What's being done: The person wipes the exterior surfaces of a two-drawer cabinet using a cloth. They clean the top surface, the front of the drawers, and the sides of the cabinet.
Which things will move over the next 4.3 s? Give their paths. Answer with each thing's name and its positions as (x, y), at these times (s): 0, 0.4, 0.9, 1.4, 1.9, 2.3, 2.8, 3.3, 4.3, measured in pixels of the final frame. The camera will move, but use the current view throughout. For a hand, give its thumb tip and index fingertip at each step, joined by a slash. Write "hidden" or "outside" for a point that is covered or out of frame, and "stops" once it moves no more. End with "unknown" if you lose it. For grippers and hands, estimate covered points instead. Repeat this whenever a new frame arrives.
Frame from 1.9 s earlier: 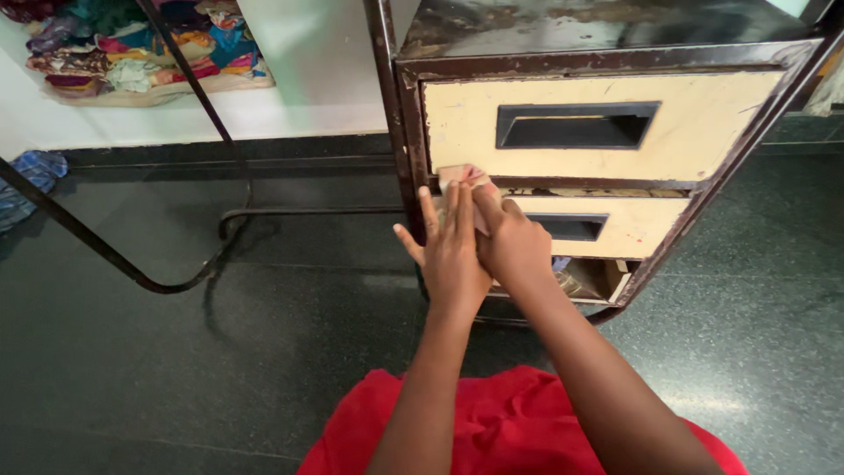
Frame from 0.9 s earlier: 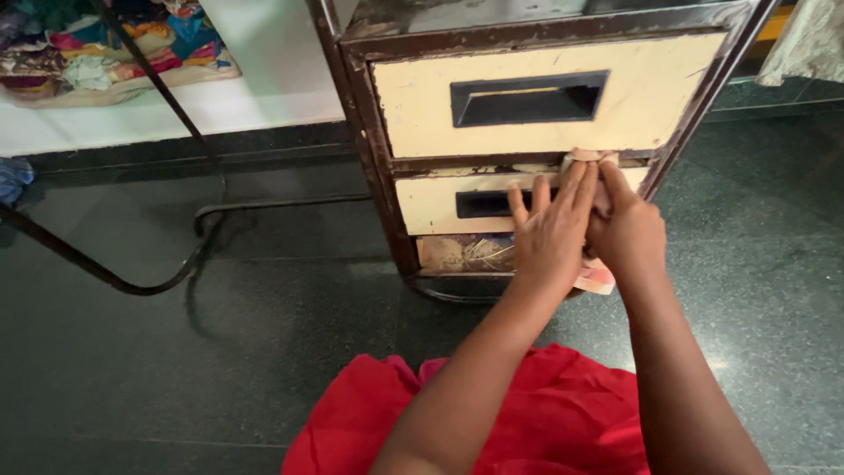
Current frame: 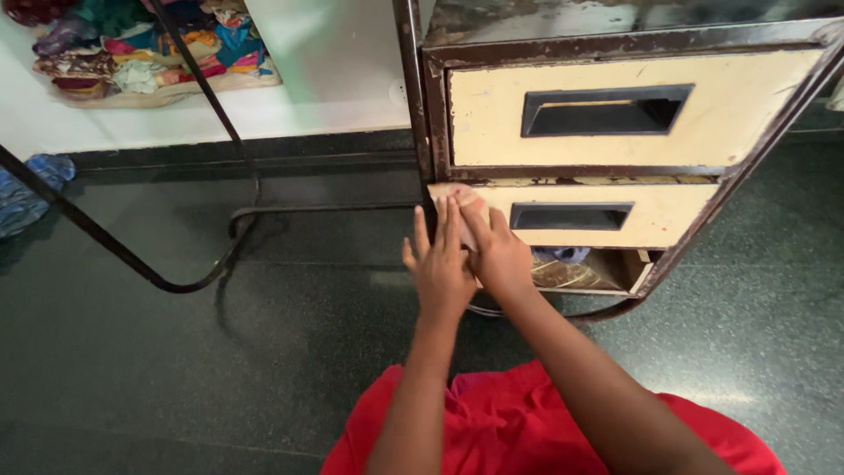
beige and pink patterned cloth: (459, 206) (466, 244) (489, 200) (496, 227) (612, 196) (684, 213) (683, 231) (671, 220) (596, 249)
left hand: (476, 261)/(450, 202) (484, 292)/(456, 240) (490, 248)/(482, 198) (514, 271)/(497, 224) (601, 256)/(610, 190) (663, 257)/(695, 209) (656, 275)/(691, 228) (643, 266)/(676, 214) (579, 296)/(591, 245)
right hand: (475, 247)/(465, 205) (484, 280)/(470, 243) (491, 237)/(494, 204) (516, 263)/(508, 228) (610, 230)/(613, 202) (663, 247)/(683, 221) (661, 264)/(684, 237) (653, 250)/(668, 223) (583, 280)/(594, 251)

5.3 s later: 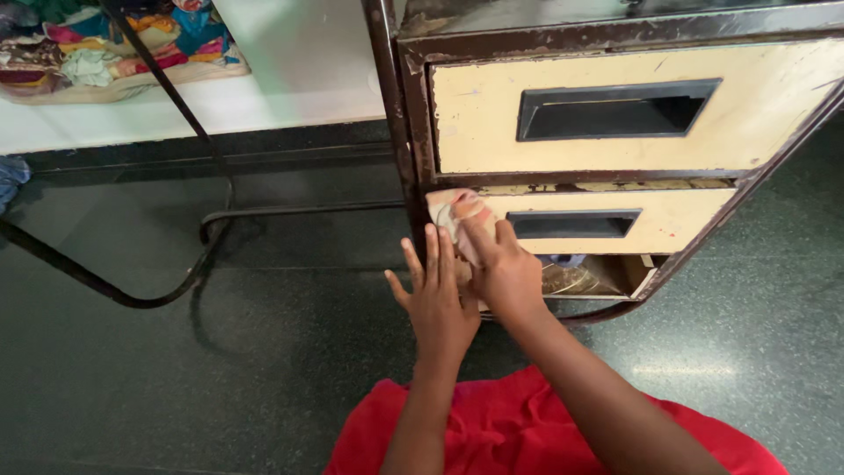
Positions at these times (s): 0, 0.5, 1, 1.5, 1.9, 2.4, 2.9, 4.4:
beige and pink patterned cloth: (460, 215) (526, 247) (527, 241) (595, 233) (533, 235) (526, 239) (601, 240) (595, 236)
left hand: (467, 282)/(441, 231) (530, 305)/(513, 255) (559, 310)/(514, 254) (560, 328)/(549, 267) (550, 318)/(523, 267) (560, 311)/(513, 263) (577, 343)/(572, 281) (587, 345)/(576, 283)
right hand: (475, 256)/(466, 220) (531, 282)/(536, 246) (528, 265)/(537, 229) (591, 247)/(612, 219) (531, 254)/(548, 222) (525, 254)/(532, 221) (598, 246)/(615, 214) (589, 248)/(618, 216)

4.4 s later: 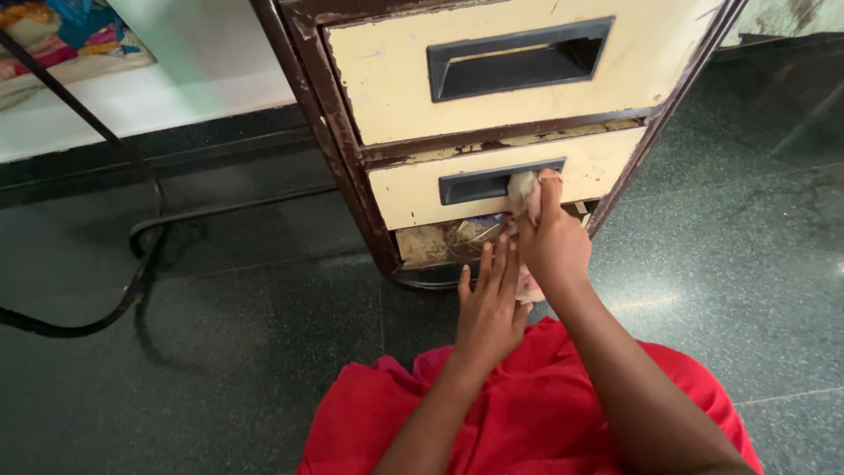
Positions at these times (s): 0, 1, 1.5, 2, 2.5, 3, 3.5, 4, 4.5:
beige and pink patterned cloth: (526, 199) (559, 181) (423, 201) (521, 184) (413, 186) (407, 231) (405, 197) (402, 229) (393, 198)
left hand: (529, 306)/(512, 247) (529, 304)/(509, 242) (475, 281)/(438, 235) (499, 288)/(481, 236) (439, 268)/(398, 225) (467, 281)/(406, 252) (454, 270)/(407, 229) (471, 287)/(410, 254) (435, 277)/(393, 232)
right hand: (522, 212)/(546, 178) (546, 212)/(573, 180) (442, 233)/(435, 206) (515, 220)/(528, 188) (420, 225)/(420, 194) (418, 261)/(418, 238) (418, 233)/(418, 208) (419, 260)/(416, 237) (408, 231)/(403, 206)

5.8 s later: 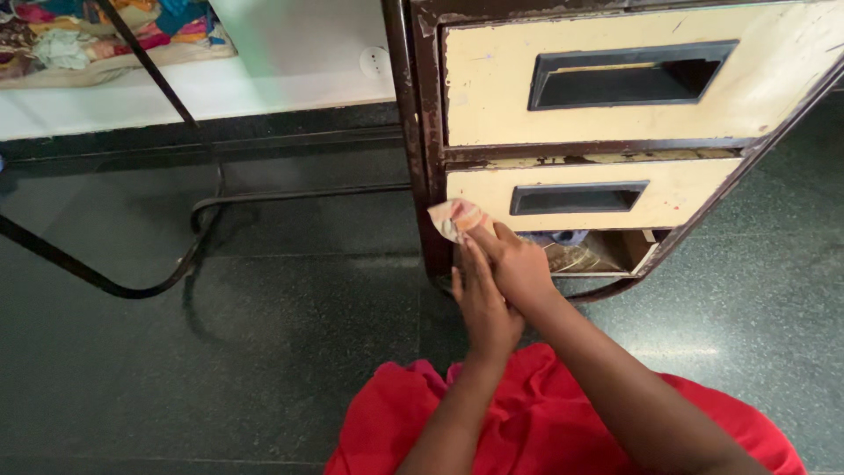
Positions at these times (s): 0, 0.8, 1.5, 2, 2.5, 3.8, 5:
beige and pink patterned cloth: (460, 220) (499, 227) (548, 228) (551, 231) (627, 223) (729, 184) (571, 160)
left hand: (523, 284)/(467, 245) (518, 278)/(495, 236) (540, 306)/(541, 250) (567, 300)/(556, 248) (620, 281)/(634, 229) (700, 245)/(739, 195) (574, 237)/(576, 162)
right hand: (474, 250)/(469, 228) (508, 258)/(505, 237) (562, 243)/(564, 230) (568, 262)/(564, 241) (625, 245)/(633, 225) (701, 215)/(726, 189) (578, 208)/(582, 155)

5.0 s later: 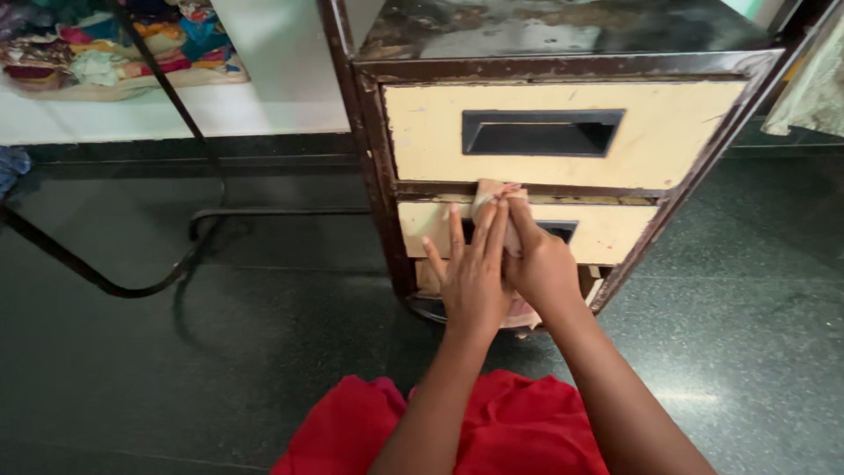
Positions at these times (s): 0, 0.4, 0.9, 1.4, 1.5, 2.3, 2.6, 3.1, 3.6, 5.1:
beige and pink patterned cloth: (501, 202) (402, 205) (443, 206) (564, 208) (597, 208) (544, 208) (457, 209) (412, 206) (488, 203) (618, 232)
left hand: (505, 269)/(500, 205) (444, 260)/(399, 203) (473, 267)/(443, 206) (559, 265)/(568, 204) (582, 272)/(601, 206) (535, 268)/(544, 201) (470, 263)/(454, 204) (455, 273)/(413, 208) (503, 267)/(493, 203) (599, 281)/(619, 234)
right hand: (509, 243)/(511, 198) (420, 242)/(412, 199) (455, 244)/(456, 198) (557, 241)/(576, 202) (587, 239)/(609, 203) (539, 234)/(555, 195) (461, 236)/(467, 196) (430, 241)/(421, 206) (501, 242)/(502, 201) (609, 258)/(629, 230)

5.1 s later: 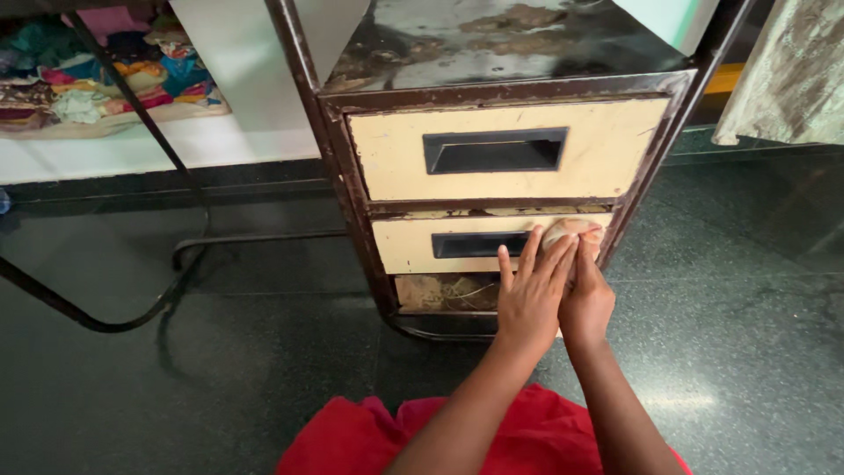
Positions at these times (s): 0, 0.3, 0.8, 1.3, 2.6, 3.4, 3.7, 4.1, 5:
beige and pink patterned cloth: (574, 239) (550, 228) (446, 222) (389, 236) (348, 166) (396, 136) (390, 188) (331, 143) (339, 155)
left hand: (558, 286)/(572, 240) (546, 300)/(543, 235) (456, 293)/(437, 228) (412, 289)/(384, 241) (414, 298)/(369, 249) (442, 318)/(404, 255) (447, 321)/(416, 258) (442, 319)/(405, 255) (396, 297)/(340, 247)
right hand: (568, 264)/(585, 237) (552, 250)/(556, 224) (453, 253)/(449, 219) (406, 265)/(391, 234) (367, 192)/(352, 161) (412, 174)/(399, 132) (402, 210)/(393, 184) (352, 173)/(336, 135) (340, 177)/(313, 145)

